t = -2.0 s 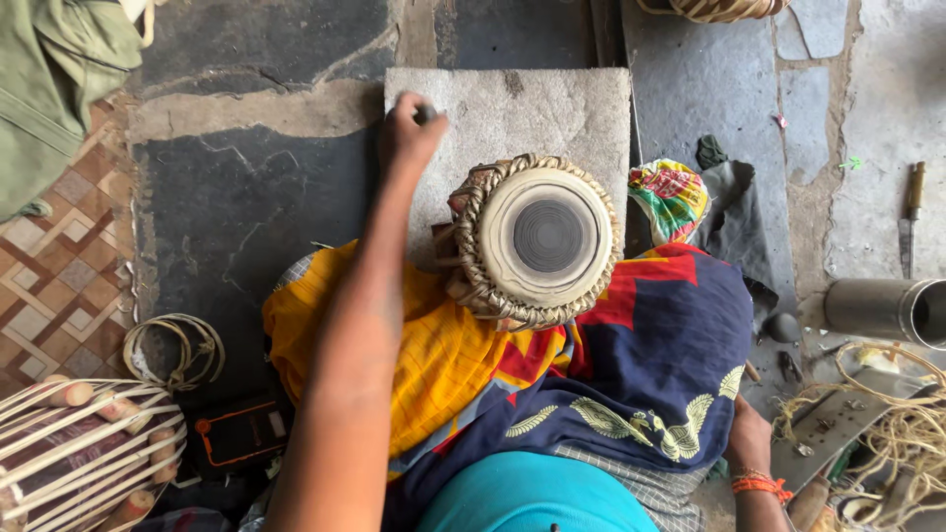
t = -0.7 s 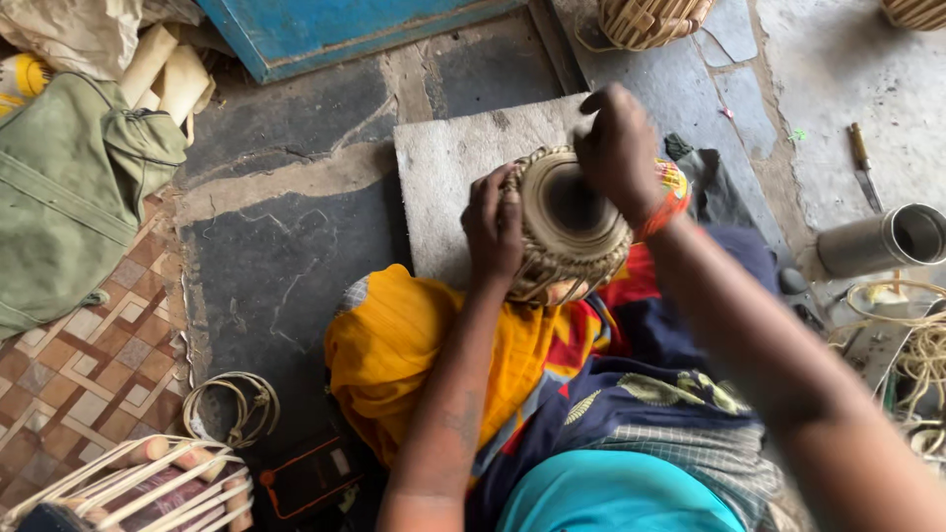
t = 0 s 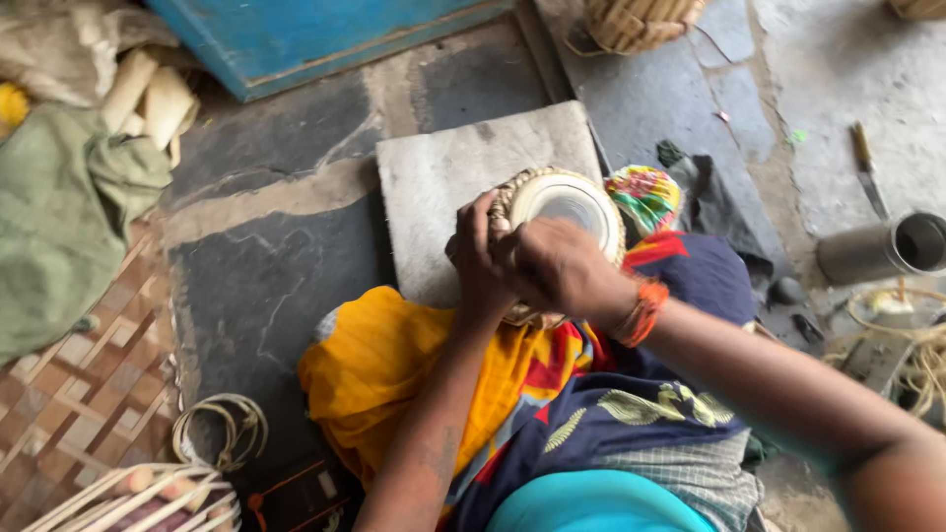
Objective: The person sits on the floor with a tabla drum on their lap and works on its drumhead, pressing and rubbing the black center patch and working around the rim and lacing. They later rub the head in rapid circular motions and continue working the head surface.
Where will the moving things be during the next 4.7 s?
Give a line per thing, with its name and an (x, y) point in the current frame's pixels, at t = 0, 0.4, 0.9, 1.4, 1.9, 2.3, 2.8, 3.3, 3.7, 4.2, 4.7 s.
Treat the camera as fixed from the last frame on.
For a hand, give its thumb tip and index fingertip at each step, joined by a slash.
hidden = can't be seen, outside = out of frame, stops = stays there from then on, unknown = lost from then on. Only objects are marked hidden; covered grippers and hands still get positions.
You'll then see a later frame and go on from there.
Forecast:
left hand: (501, 220)/(494, 194) (535, 182)/(537, 164) (521, 182)/(536, 175) (510, 183)/(528, 179) (512, 177)/(526, 174) (507, 180)/(523, 175) stops

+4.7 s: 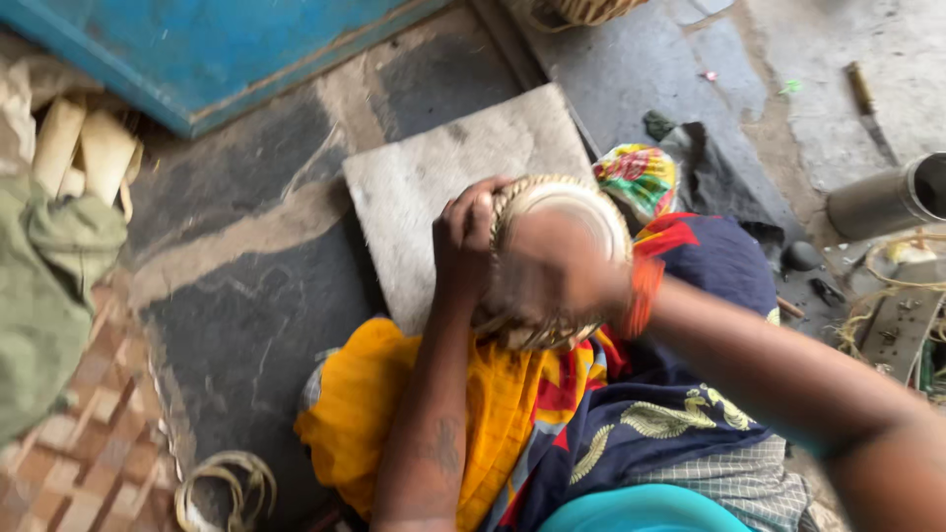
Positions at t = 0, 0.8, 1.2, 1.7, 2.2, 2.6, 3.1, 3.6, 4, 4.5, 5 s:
right hand: (506, 261)/(525, 234) (533, 254)/(542, 215) (525, 271)/(539, 237) (520, 236)/(521, 199) (510, 232)/(510, 203) (513, 235)/(515, 201) (516, 224)/(522, 200) (506, 271)/(517, 231) (509, 235)/(515, 197) (517, 258)/(521, 220) (535, 220)/(537, 193)

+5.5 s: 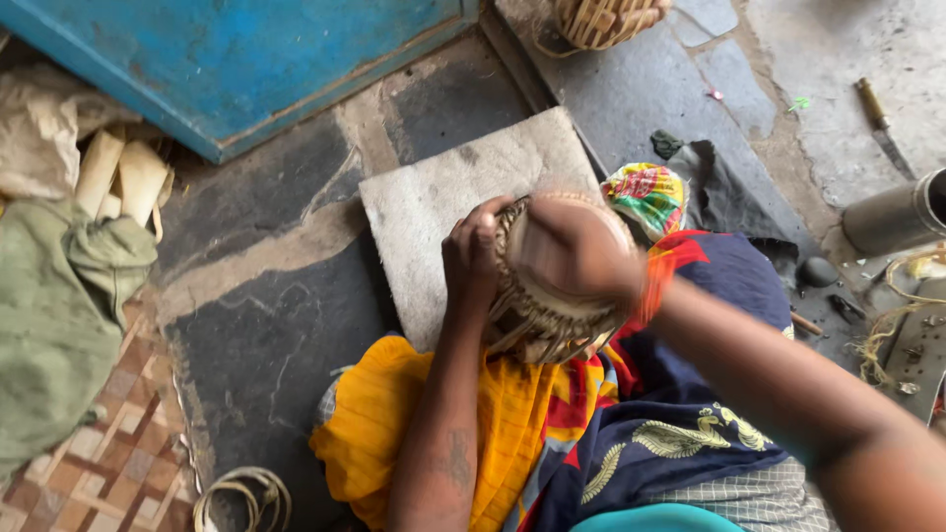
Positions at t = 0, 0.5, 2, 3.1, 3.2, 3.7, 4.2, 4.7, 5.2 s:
right hand: (520, 252)/(524, 223) (512, 265)/(510, 230) (530, 263)/(536, 227) (512, 226)/(517, 203) (513, 237)/(522, 211) (519, 238)/(525, 212) (512, 256)/(521, 223) (514, 229)/(527, 202) (523, 248)/(541, 219)

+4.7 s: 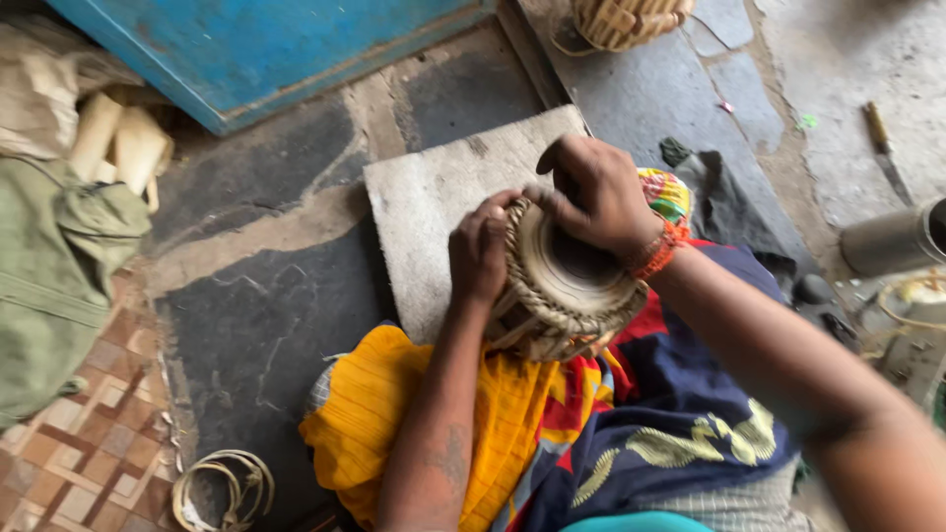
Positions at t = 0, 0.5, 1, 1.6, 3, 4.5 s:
right hand: (526, 226)/(540, 200) (535, 246)/(554, 218) (547, 238)/(558, 215) (555, 245)/(561, 220) (550, 264)/(562, 235) (546, 244)/(551, 214)

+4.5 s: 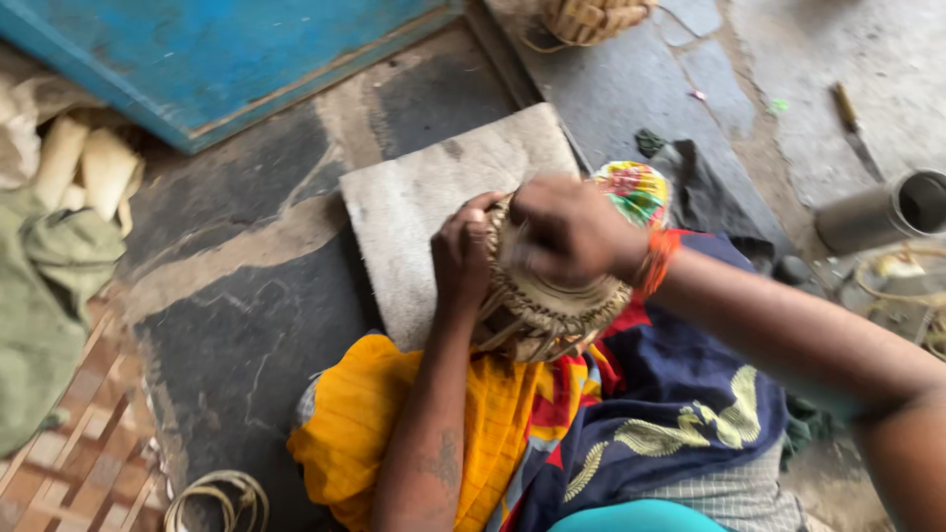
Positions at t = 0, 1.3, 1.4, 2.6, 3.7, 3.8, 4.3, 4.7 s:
right hand: (524, 248)/(526, 217) (522, 264)/(528, 241) (524, 254)/(527, 230) (517, 264)/(533, 238) (510, 220)/(528, 206) (515, 247)/(525, 224) (523, 226)/(534, 216) (523, 210)/(540, 197)

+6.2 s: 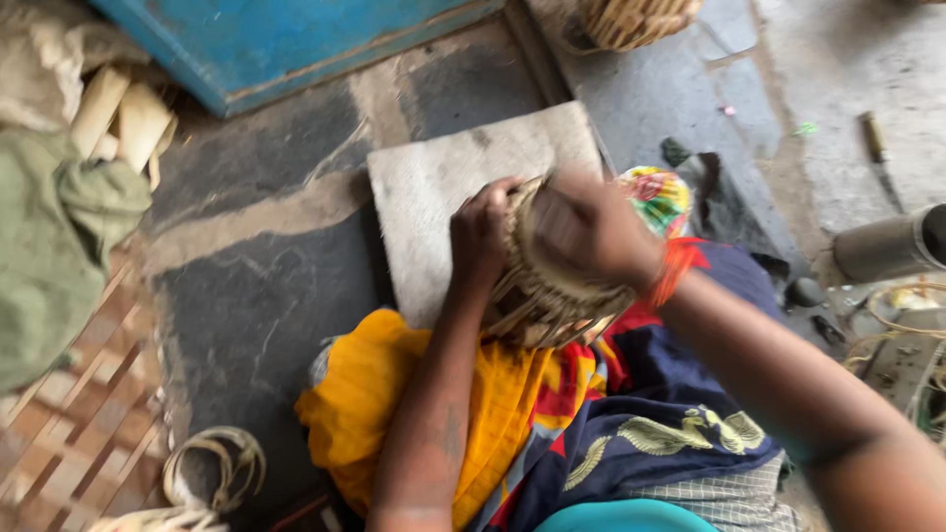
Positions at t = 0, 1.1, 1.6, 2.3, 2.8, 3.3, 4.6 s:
right hand: (544, 218)/(557, 208) (537, 227)/(549, 203) (541, 210)/(546, 189) (533, 209)/(543, 193) (535, 227)/(536, 203) (554, 232)/(568, 212) (551, 250)/(559, 221)

